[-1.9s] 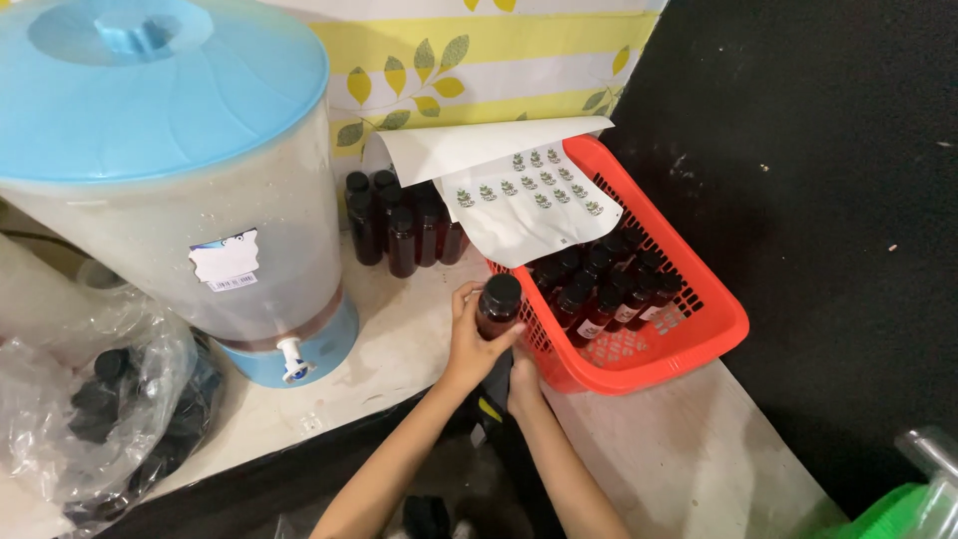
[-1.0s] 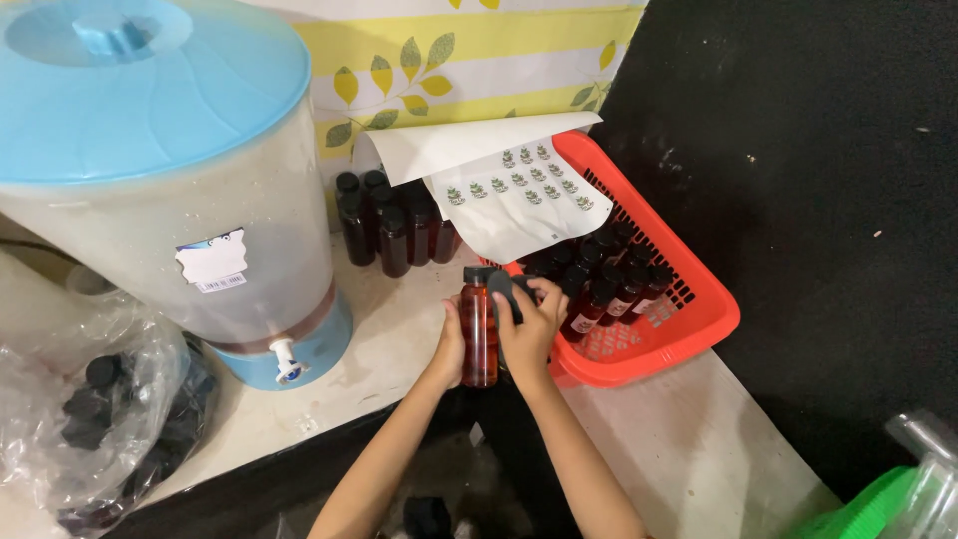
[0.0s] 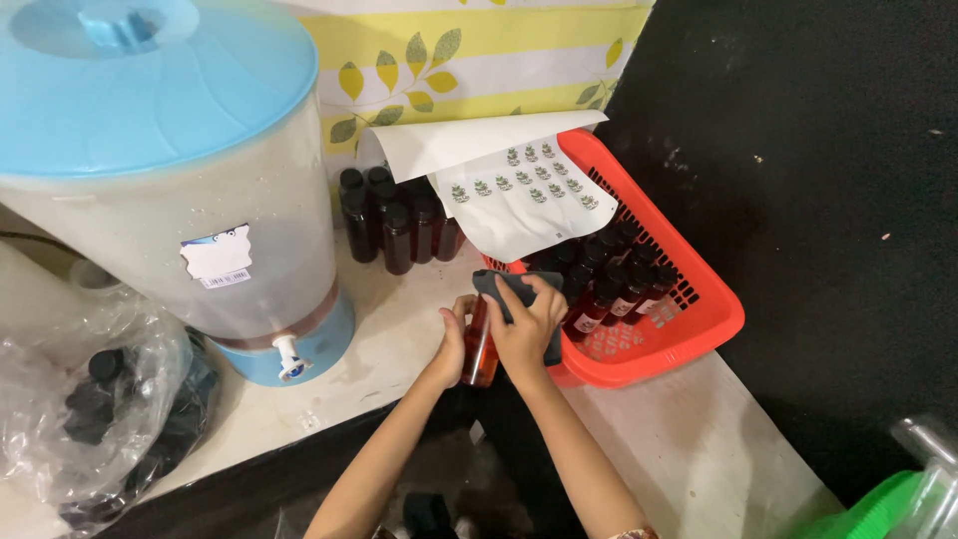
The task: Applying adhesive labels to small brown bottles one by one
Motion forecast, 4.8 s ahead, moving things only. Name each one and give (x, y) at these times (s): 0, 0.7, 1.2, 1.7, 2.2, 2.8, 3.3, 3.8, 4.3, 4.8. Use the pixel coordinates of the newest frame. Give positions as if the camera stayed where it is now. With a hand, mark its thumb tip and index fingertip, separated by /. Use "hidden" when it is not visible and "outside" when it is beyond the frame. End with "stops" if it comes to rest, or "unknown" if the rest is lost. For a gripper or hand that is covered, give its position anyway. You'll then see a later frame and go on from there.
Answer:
small brown bottle with black cap: (481, 337) (466, 303) (468, 300) (463, 307) (470, 315) (469, 311) (467, 320) (456, 301) (470, 329) (454, 304)
dark grey and yellow cloth: (518, 302) (498, 319) (503, 303) (493, 332) (498, 309) (481, 311) (491, 310) (462, 342) (491, 293) (477, 347)
left hand: (436, 307)/(485, 297) (476, 294)/(466, 275) (484, 296)/(469, 272) (468, 292)/(472, 281) (457, 294)/(470, 286) (422, 289)/(472, 275) (418, 290)/(472, 276) (393, 282)/(456, 268) (436, 291)/(476, 285) (463, 296)/(458, 282)
right hand: (487, 294)/(495, 281) (484, 321)/(497, 313) (494, 295)/(512, 299) (468, 319)/(487, 300) (488, 292)/(502, 280) (469, 319)/(470, 304) (479, 314)/(490, 300) (453, 358)/(450, 341) (488, 293)/(494, 282) (471, 343)/(479, 324)

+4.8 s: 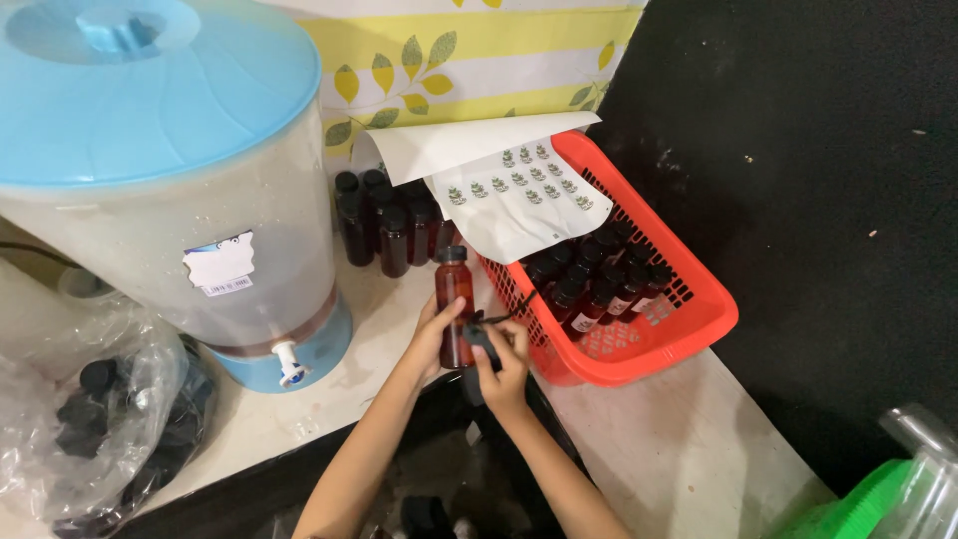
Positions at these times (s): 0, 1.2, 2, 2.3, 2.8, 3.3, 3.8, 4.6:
small brown bottle with black cap: (455, 307) (476, 323) (487, 296) (501, 306) (498, 317) (479, 307) (471, 308) (471, 323)
dark grey and yellow cloth: (481, 350) (498, 347) (475, 394) (471, 398) (473, 398) (480, 397) (489, 335) (483, 371)
left hand: (465, 299)/(459, 285) (496, 342)/(476, 302) (510, 328)/(471, 273) (517, 337)/(489, 283) (516, 346)/(498, 304) (506, 334)/(484, 298) (469, 303)/(460, 286) (503, 339)/(479, 302)
right hand: (475, 346)/(481, 327) (502, 320)/(504, 306) (491, 330)/(473, 329) (496, 323)/(478, 323) (500, 331)/(482, 334) (501, 330)/(501, 328) (482, 349)/(490, 324) (495, 323)/(491, 311)

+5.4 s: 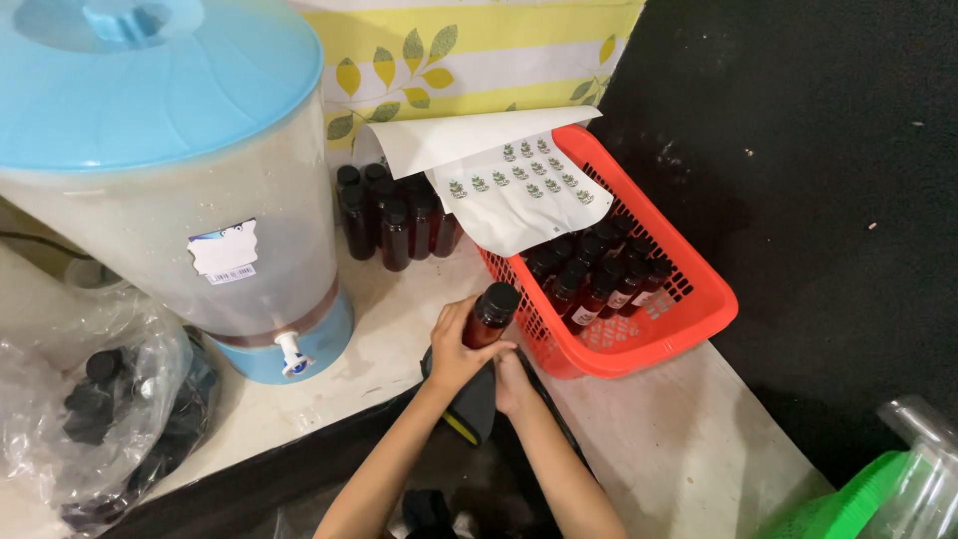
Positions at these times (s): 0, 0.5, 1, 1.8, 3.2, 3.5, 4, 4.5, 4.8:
small brown bottle with black cap: (488, 317) (471, 305) (477, 345) (464, 304) (475, 337) (456, 316) (450, 325) (455, 316) (440, 297)
dark grey and yellow cloth: (472, 398) (490, 373) (488, 305) (478, 324) (451, 402) (466, 397) (496, 353) (509, 326) (494, 329)
left hand: (514, 343)/(480, 295) (498, 331)/(457, 285) (476, 316)/(476, 293) (409, 288)/(465, 272) (505, 344)/(474, 306) (482, 322)/(450, 299) (473, 334)/(447, 303) (468, 329)/(449, 297) (455, 315)/(430, 286)
right hand: (493, 325)/(468, 332) (501, 322)/(492, 331) (490, 322)/(493, 293) (468, 352)/(462, 333) (477, 337)/(457, 342) (482, 345)/(468, 348) (519, 318)/(514, 317) (533, 298)/(528, 287) (499, 310)/(508, 298)

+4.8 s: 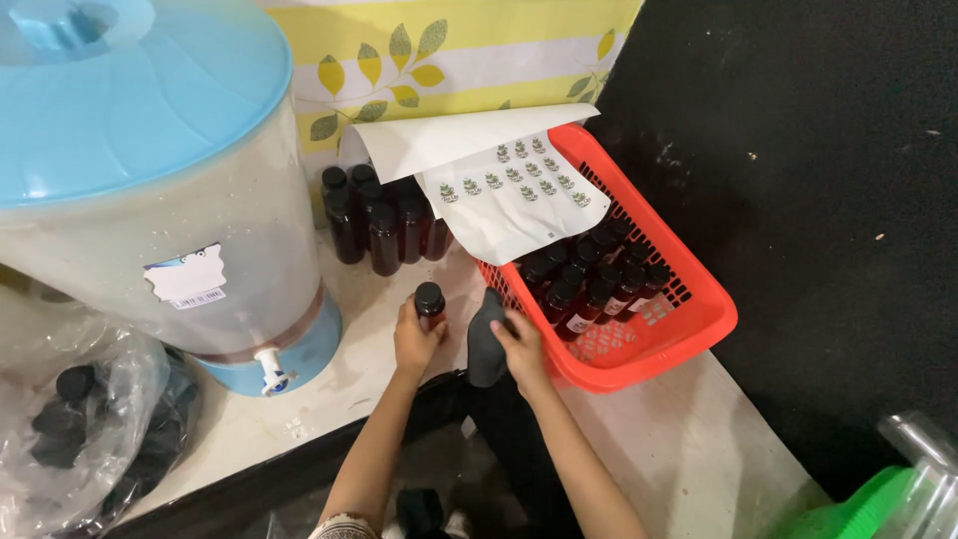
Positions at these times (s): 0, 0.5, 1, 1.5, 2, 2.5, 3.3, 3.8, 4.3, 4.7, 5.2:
small brown bottle with black cap: (430, 308) (436, 316) (434, 314) (410, 304) stops
dark grey and yellow cloth: (486, 341) (479, 286) (446, 332) (487, 320) stops
white sheet of printed labels: (513, 196) (513, 196) (513, 196) (514, 191) (511, 196) (534, 196) (531, 195) (523, 215) (517, 224) stops
left hand: (446, 325)/(420, 295) (450, 333)/(427, 301) (449, 331)/(423, 300) (426, 320)/(398, 292) (425, 321)/(398, 294) (425, 321)/(397, 292) (458, 300)/(412, 271) (457, 285)/(464, 281) (506, 274)/(513, 248) stops
right hand: (491, 322)/(501, 308) (493, 301)/(485, 288) (462, 305)/(463, 290) (490, 286)/(494, 264) (490, 287)/(488, 266) (485, 283)/(500, 263) (513, 264)/(516, 262) (521, 269)/(528, 252) (517, 283)/(532, 251) (512, 272)/(531, 248) (511, 266)/(521, 258)

